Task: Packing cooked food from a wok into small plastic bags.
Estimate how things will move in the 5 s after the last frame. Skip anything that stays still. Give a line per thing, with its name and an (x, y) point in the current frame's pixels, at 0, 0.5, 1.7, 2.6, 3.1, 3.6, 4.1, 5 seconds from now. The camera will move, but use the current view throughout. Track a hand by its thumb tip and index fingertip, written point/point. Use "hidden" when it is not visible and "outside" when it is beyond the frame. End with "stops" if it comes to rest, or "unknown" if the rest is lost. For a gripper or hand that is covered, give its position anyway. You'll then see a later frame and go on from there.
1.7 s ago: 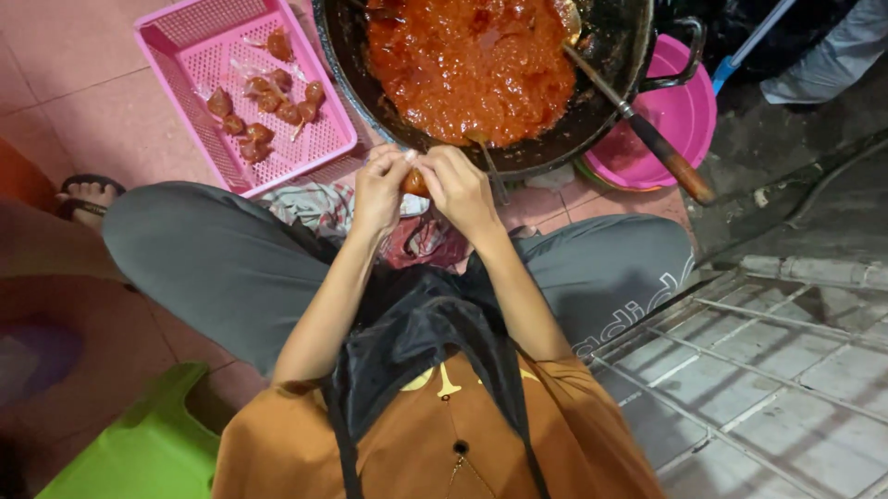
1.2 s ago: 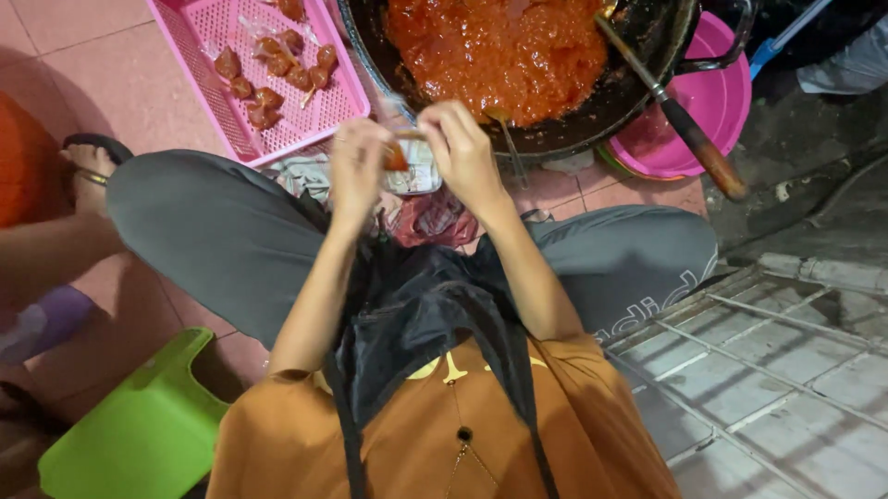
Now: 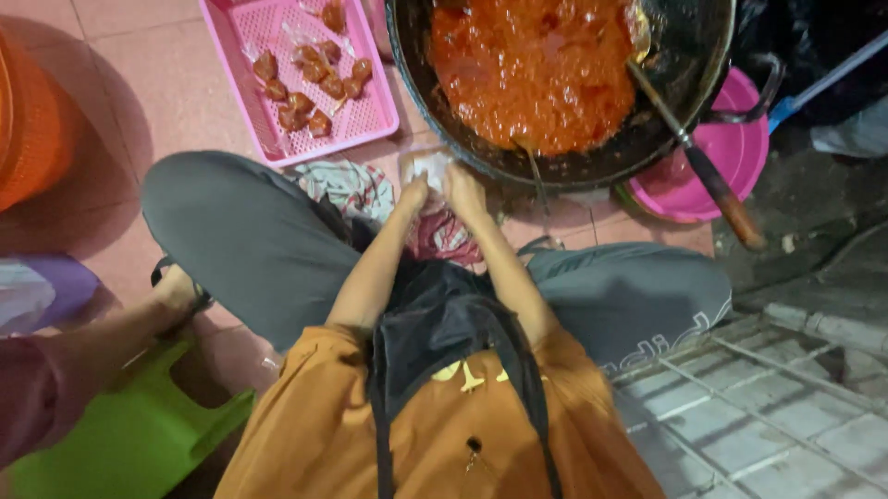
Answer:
small clear plastic bag: hidden hidden (436, 185) (465, 195) (459, 193) (467, 189) (470, 200) (423, 95)
metal spoon: (536, 173) (536, 173) (536, 173) (536, 173) (536, 173) (536, 173) (536, 173) (555, 101)
left hand: (425, 167)/(436, 189) (427, 170)/(427, 171) (437, 171)/(431, 183) (456, 196)/(438, 206) (447, 173)/(447, 157) (461, 167)/(469, 126) (465, 185)/(478, 146) (387, 89)/(390, 52)
right hand: (445, 176)/(448, 174) (430, 192)/(429, 187) (457, 178)/(492, 150) (480, 190)/(489, 189) (481, 191)/(488, 178) (512, 171)/(521, 161) (439, 233)/(471, 215) (577, 103)/(577, 97)

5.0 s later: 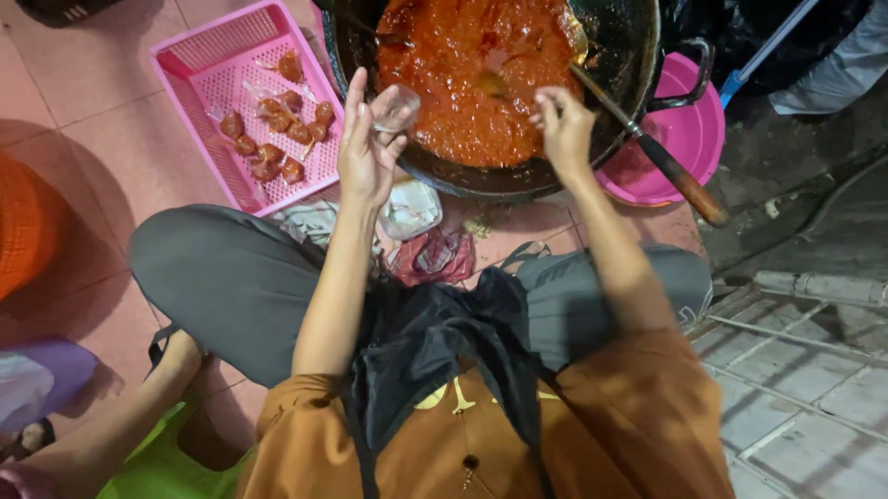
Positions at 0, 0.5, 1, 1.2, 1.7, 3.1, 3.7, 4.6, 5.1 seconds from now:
small clear plastic bag: (394, 109) (396, 103) (399, 108) (386, 110) (407, 112) (470, 137) (462, 131) (449, 123) (436, 120)
metal spoon: (516, 97) (507, 111) (514, 46) (523, 75) (505, 105) (593, 65) (508, 132) (563, 92) (571, 107)
left hand: (359, 108)/(359, 75) (337, 96)/(361, 66) (337, 101)/(367, 70) (320, 107)/(354, 75) (341, 100)/(379, 72) (400, 116)/(461, 82) (390, 112)/(450, 79) (374, 101)/(438, 80) (360, 104)/(421, 75)
right hand: (539, 98)/(538, 94) (543, 100)/(532, 107) (557, 44)/(543, 48) (566, 58)/(553, 66) (542, 89)/(528, 98) outside/(637, 28) (519, 129)/(528, 117) (633, 52)/(605, 70) (614, 75)/(598, 82)

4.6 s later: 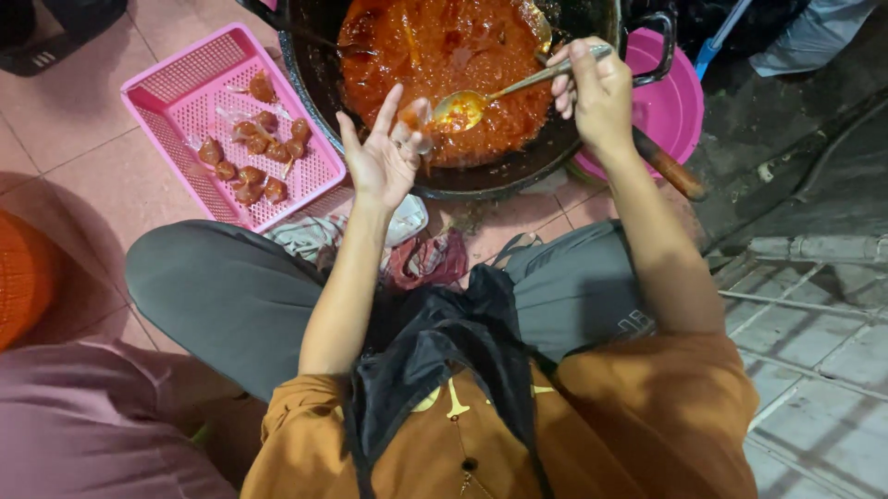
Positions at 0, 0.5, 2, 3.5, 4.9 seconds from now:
small clear plastic bag: (412, 128) (399, 125) (403, 131) (415, 155) (427, 143)
metal spoon: (513, 87) (524, 102) (454, 123) hidden (489, 169)
left hand: (334, 112)/(397, 86) (319, 115)/(380, 82) (321, 126)/(381, 85) (382, 153)/(389, 127) (460, 165)/(451, 125)
right hand: (580, 43)/(557, 62) (566, 67)/(553, 75) (456, 167)/(459, 145) (433, 138)/(422, 128) (454, 129)/(466, 116)

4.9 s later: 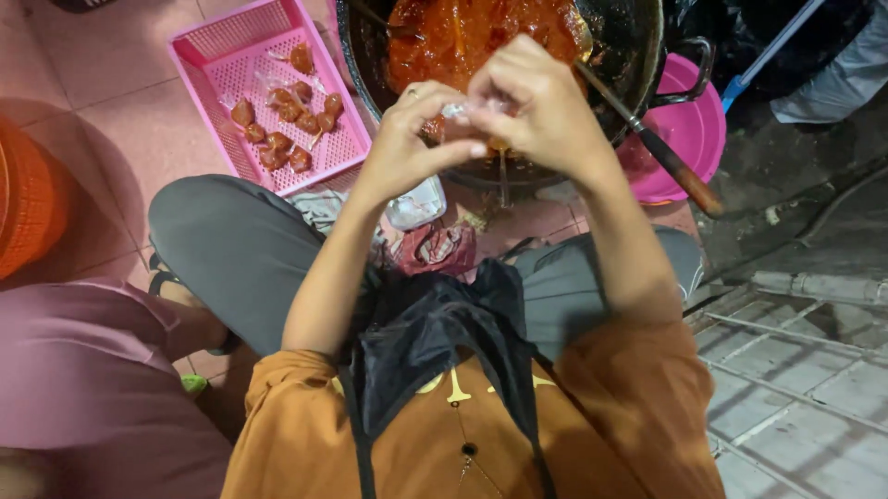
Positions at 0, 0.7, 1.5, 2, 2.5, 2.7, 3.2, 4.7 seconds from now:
small clear plastic bag: (444, 122) (451, 137) (459, 136) (454, 167) (458, 202) (452, 203) (454, 228) (436, 188)
left hand: (474, 146)/(469, 106) (500, 164)/(500, 130) (502, 172)/(506, 184) (457, 205)/(458, 196) (454, 201)/(459, 208) (445, 200)/(448, 201) (447, 197)/(456, 190) (436, 187)/(436, 182)
right hand: (471, 110)/(484, 98) (466, 125)/(461, 117) (451, 135)/(465, 131) (455, 204)/(402, 165) (467, 205)/(480, 197) (472, 200)/(478, 216) (453, 173)/(434, 183) (445, 177)/(463, 161)

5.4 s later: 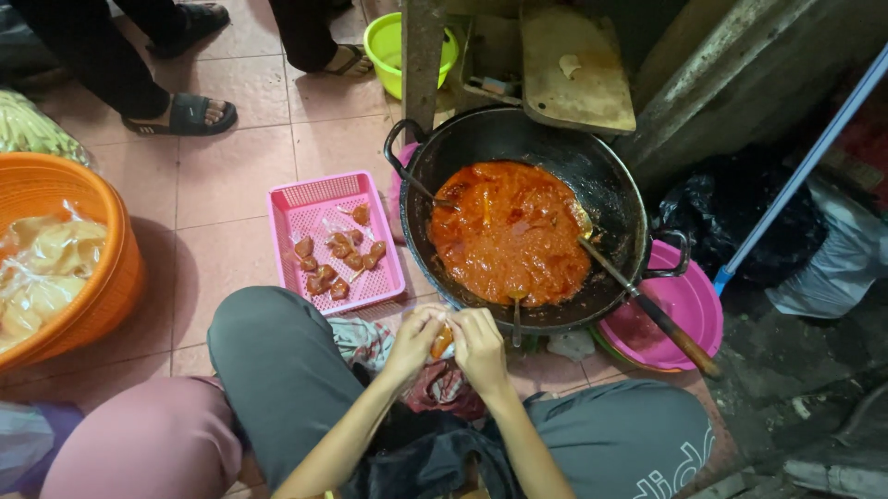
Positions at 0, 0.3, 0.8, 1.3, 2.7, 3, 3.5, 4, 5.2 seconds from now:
small clear plastic bag: (441, 340) (436, 340) (387, 300) (340, 261) stops
small clear plastic bag: hidden hidden hidden hidden (400, 309) (432, 317) (422, 312) (433, 334) (436, 302)
left hand: (439, 317)/(446, 319) (439, 325)/(444, 328) (397, 253)/(367, 230) (432, 324)/(430, 308) (404, 313)/(398, 306) (427, 325)/(429, 304) (430, 305)/(425, 312) (438, 324)/(436, 335) (426, 288)/(425, 259)
right hand: (453, 323)/(453, 318) (445, 294)/(444, 287) (426, 344)/(424, 339) (426, 345)/(431, 347) (470, 316)/(469, 316) (471, 330)/(470, 336) (480, 321)/(477, 322) (431, 332)/(430, 328) (466, 290)/(470, 281)

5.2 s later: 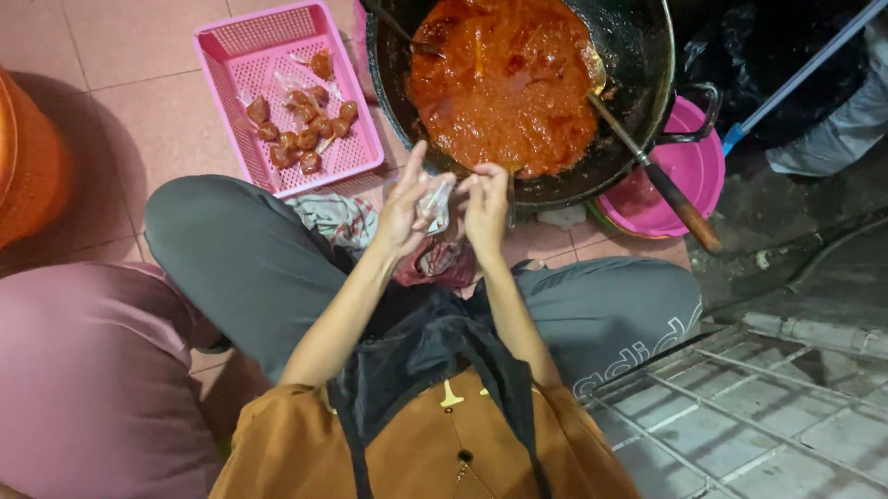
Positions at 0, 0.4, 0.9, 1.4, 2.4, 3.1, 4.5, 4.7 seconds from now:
small clear plastic bag: (437, 197) (442, 196) (460, 203) (434, 176) (436, 145) (435, 152) (478, 160) (476, 163)
metal spoon: (512, 190) (512, 190) (512, 190) (514, 186) (552, 137) (551, 151) (605, 107) (596, 104)
left hand: (425, 180)/(422, 145) (427, 174)/(421, 138) (447, 189)/(453, 157) (407, 166)/(412, 136) (385, 135)/(410, 109) (385, 137)/(415, 112) (419, 141)/(460, 114) (418, 143)/(459, 116)
right hand: (471, 182)/(476, 170) (438, 224)/(459, 196) (435, 253)/(442, 199) (512, 209)/(513, 195) (596, 132)/(577, 137) (588, 137)/(573, 144) (714, 53)/(675, 80) (681, 52)/(639, 77)

